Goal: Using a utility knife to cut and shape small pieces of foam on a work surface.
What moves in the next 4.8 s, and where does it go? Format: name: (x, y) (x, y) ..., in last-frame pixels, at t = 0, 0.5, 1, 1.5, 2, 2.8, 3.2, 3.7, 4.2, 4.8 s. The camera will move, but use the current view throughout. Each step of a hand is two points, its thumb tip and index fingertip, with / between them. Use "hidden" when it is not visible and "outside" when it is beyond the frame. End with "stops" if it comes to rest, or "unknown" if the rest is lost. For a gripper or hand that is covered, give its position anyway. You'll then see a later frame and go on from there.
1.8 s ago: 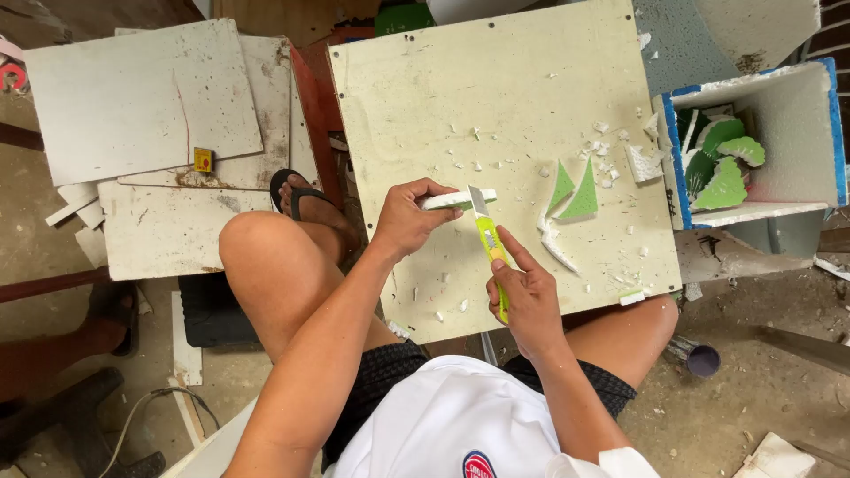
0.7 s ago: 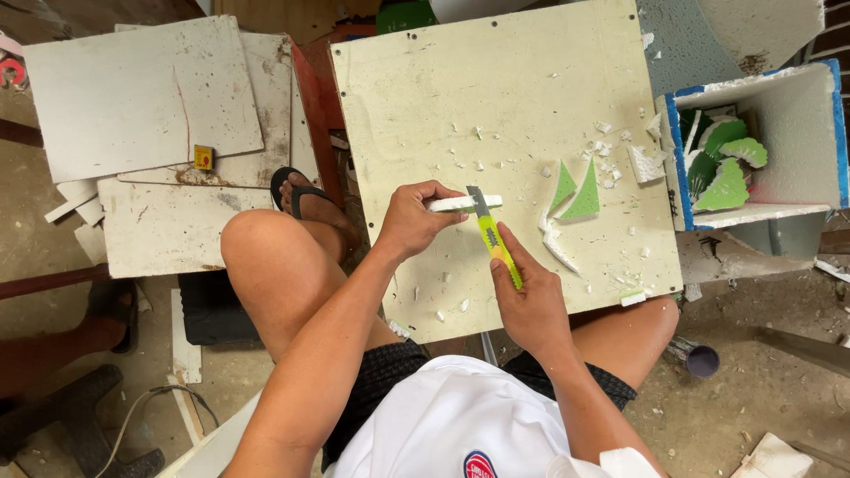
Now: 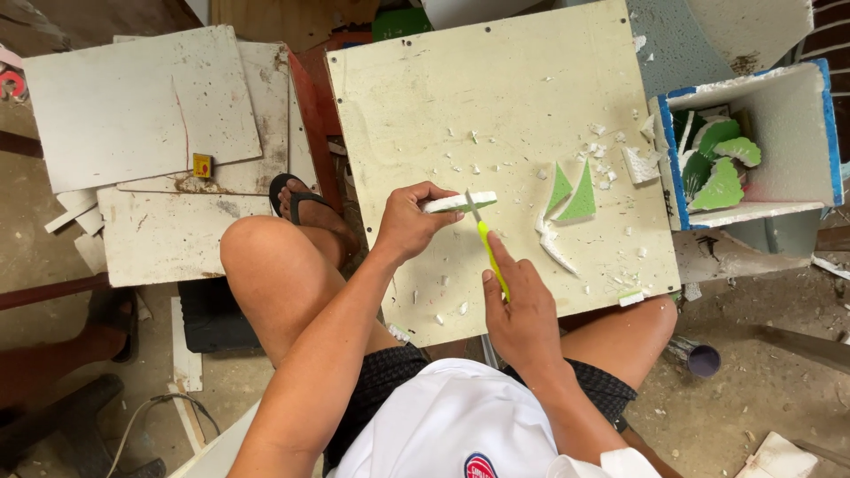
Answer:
yellow-green utility knife: (489, 247) (481, 249) (508, 242) (548, 241) (534, 244) (488, 249) (489, 247) (488, 241) stops
right hand: (494, 271)/(492, 238) (490, 272)/(484, 239) (514, 257)/(513, 225) (553, 256)/(557, 225) (540, 261)/(541, 227) (496, 264)/(492, 230) (494, 261)/(492, 228) stops

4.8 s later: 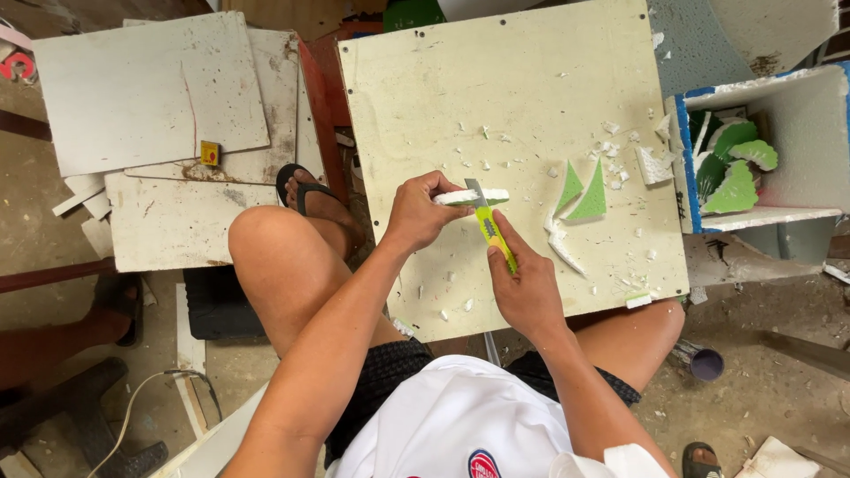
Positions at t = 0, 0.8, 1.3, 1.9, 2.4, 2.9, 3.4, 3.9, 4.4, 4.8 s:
yellow-green utility knife: (494, 234) (500, 249) (486, 240) (537, 227) (568, 239) (506, 248) (499, 243) (484, 241) stops
right hand: (501, 256)/(499, 221) (505, 267)/(499, 228) (495, 267)/(485, 228) (539, 253)/(546, 212) (565, 256)/(574, 226) (513, 262)/(515, 228) (497, 262)/(505, 225) (489, 270)/(479, 233) (498, 264)/(492, 229) (496, 264)/(491, 230)

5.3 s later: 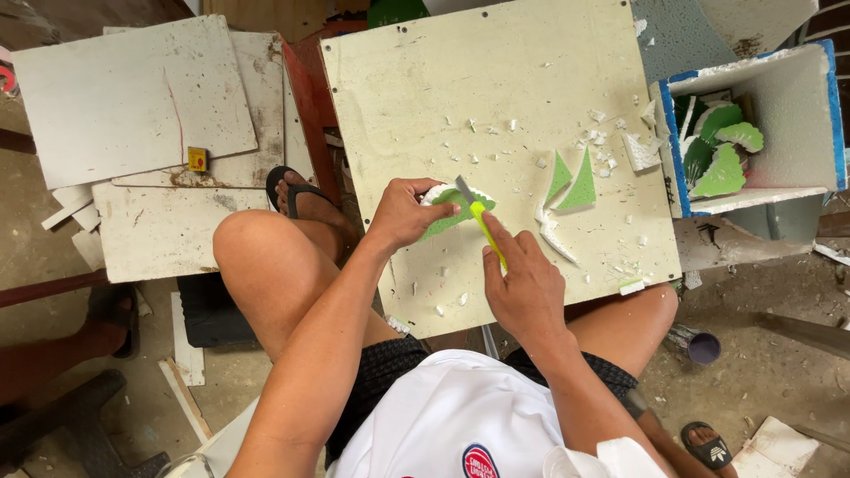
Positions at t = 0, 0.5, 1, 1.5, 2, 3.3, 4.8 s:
green scalloped foam leaf: (454, 207) (460, 195) (460, 193) (461, 194) (461, 195) (465, 199) (464, 192)

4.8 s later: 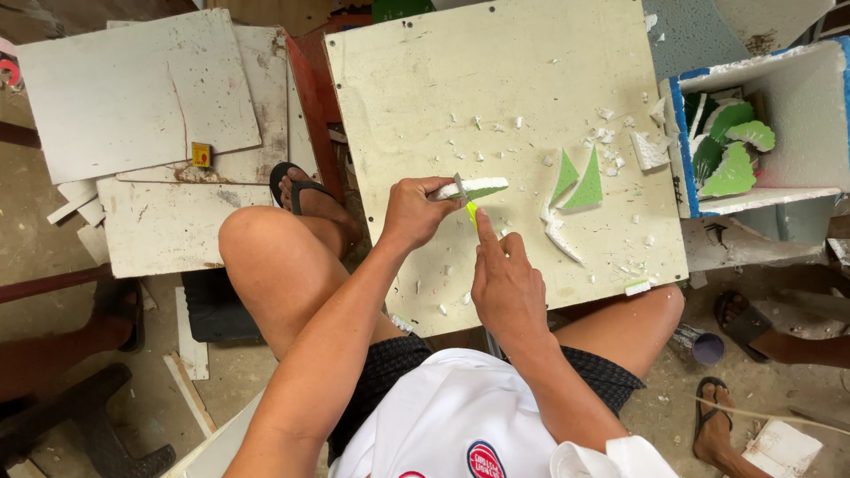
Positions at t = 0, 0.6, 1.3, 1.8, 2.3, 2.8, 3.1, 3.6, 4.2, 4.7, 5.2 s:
yellow-green utility knife: (478, 226) (560, 224) (527, 225) (496, 228) (486, 233) (485, 232) (483, 229) (501, 224) (485, 242) stops
green scalloped foam leaf: (467, 191) (462, 201) (456, 209) (452, 206) (451, 208) (451, 209) (452, 209) (457, 202) stops
right hand: (486, 252)/(480, 215) (566, 232)/(559, 220) (528, 230)/(528, 218) (492, 251)/(503, 219) (496, 254)/(488, 221) (497, 255)/(485, 221) (493, 252)/(484, 219) (512, 235)/(505, 218) (494, 242)/(484, 229) (484, 240)/(483, 225) (479, 243)/(480, 226)

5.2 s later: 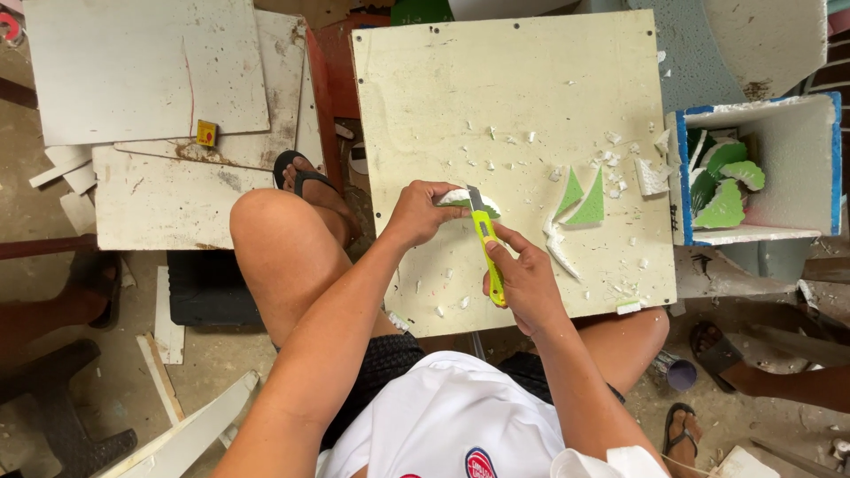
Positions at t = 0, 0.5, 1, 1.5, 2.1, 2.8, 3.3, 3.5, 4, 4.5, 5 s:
yellow-green utility knife: (489, 246) (481, 239) (509, 234) (499, 233) (499, 231) (497, 231) (523, 237) (521, 218) (492, 220) stops
green scalloped foam leaf: (467, 202) (467, 202) (458, 192) (447, 181) (449, 185) (449, 186) (441, 180) stops
left hand: (471, 215)/(470, 196) (470, 216)/(468, 195) (462, 197)/(438, 152) (468, 190)/(452, 172) (470, 193)/(456, 173) (472, 196)/(457, 178) (457, 181)/(439, 164) (467, 183)/(447, 163) (471, 184)/(451, 165) (473, 189)/(457, 170) (474, 190)/(461, 166)
right hand: (490, 246)/(490, 231) (482, 242)/(485, 223) (515, 230)/(502, 215) (504, 228)/(490, 211) (504, 226)/(492, 211) (501, 226)/(491, 211) (525, 248)/(528, 220) (524, 240)/(528, 199) (496, 240)/(494, 207) stops

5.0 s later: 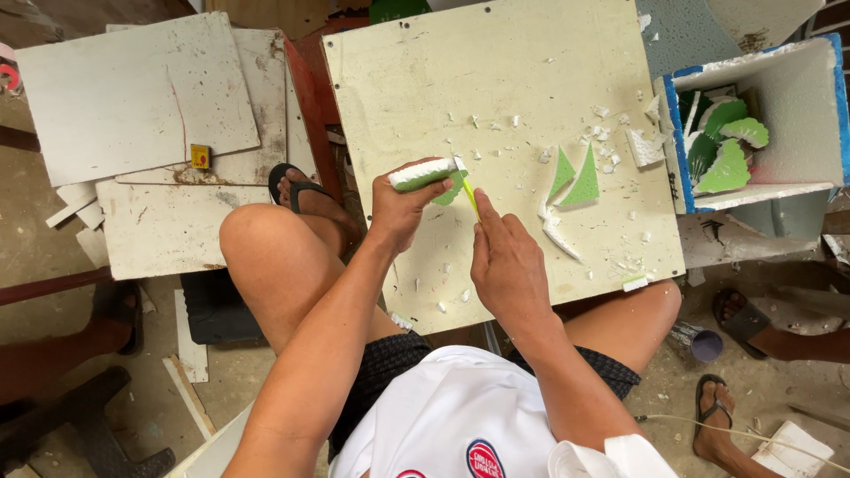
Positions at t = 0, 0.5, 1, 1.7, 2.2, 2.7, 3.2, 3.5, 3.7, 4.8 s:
yellow-green utility knife: (474, 210) (534, 209) (496, 223) (490, 224) (490, 226) (492, 226) (492, 224) (491, 223) (491, 226) (493, 229)
green scalloped foam leaf: (432, 177) (440, 181) (440, 180) (437, 178) (437, 178) (440, 182) (441, 184) (446, 190) stops
left hand: (460, 184)/(445, 161) (452, 176)/(436, 158) (454, 177)/(438, 162) (461, 180)/(446, 162) (459, 179)/(445, 160) (462, 185)/(451, 164) (460, 188)/(451, 170) (463, 195)/(454, 182) stops
right hand: (483, 227)/(479, 195) (540, 215)/(532, 202) (504, 222)/(491, 199) (496, 220)/(487, 197) (495, 223)/(486, 199) (497, 222)/(486, 199) (494, 222)/(488, 198) (492, 223)/(488, 198) (492, 231)/(491, 203) (495, 237)/(497, 205)

